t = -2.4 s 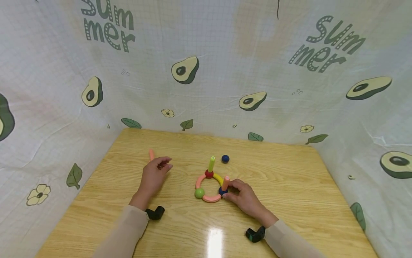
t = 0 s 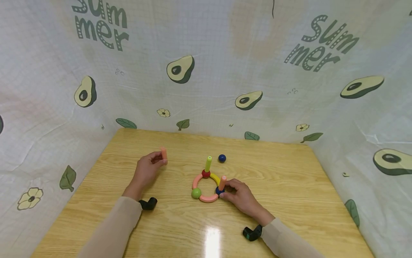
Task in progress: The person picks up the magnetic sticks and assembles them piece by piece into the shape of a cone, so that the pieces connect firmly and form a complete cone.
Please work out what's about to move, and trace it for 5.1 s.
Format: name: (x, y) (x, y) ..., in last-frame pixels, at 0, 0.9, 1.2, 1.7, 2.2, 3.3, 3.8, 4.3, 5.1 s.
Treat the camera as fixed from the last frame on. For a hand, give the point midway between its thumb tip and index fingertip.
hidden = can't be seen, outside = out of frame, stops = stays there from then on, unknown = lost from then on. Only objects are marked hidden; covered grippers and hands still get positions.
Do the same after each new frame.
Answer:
pink straight magnetic stick: (164, 156) (195, 184) stops
left hand: (164, 158) (198, 187) (199, 190) stops
right hand: (221, 193) (220, 194) (220, 194) (220, 198) (219, 201) (229, 165) (222, 160) (223, 158) (224, 153)

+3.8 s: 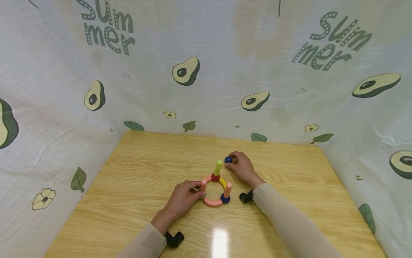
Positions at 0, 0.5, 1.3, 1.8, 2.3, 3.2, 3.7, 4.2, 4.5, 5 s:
blue magnetic ball: (229, 160) (230, 159) (231, 154) (222, 158) (221, 159) (217, 163) (213, 169) (212, 171) stops
left hand: (206, 192) (206, 192) (207, 192) (207, 192) (206, 192) (209, 185) (212, 182) stops
right hand: (229, 161) (230, 160) (230, 155) (221, 159) (221, 160) (217, 166) (214, 171) (211, 174) stops

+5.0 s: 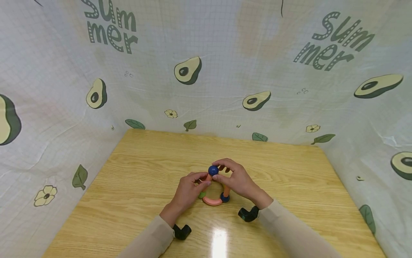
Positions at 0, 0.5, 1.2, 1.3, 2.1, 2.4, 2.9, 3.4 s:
pink straight magnetic stick: (227, 191) (227, 191) (227, 189) (227, 189) (221, 185) (221, 185) (221, 185) (223, 182)
left hand: (211, 180) (211, 180) (217, 171) (217, 171) (219, 173) (219, 174) (220, 175) (211, 182)
right hand: (213, 173) (221, 170) (230, 189) (228, 189) (219, 184) stops

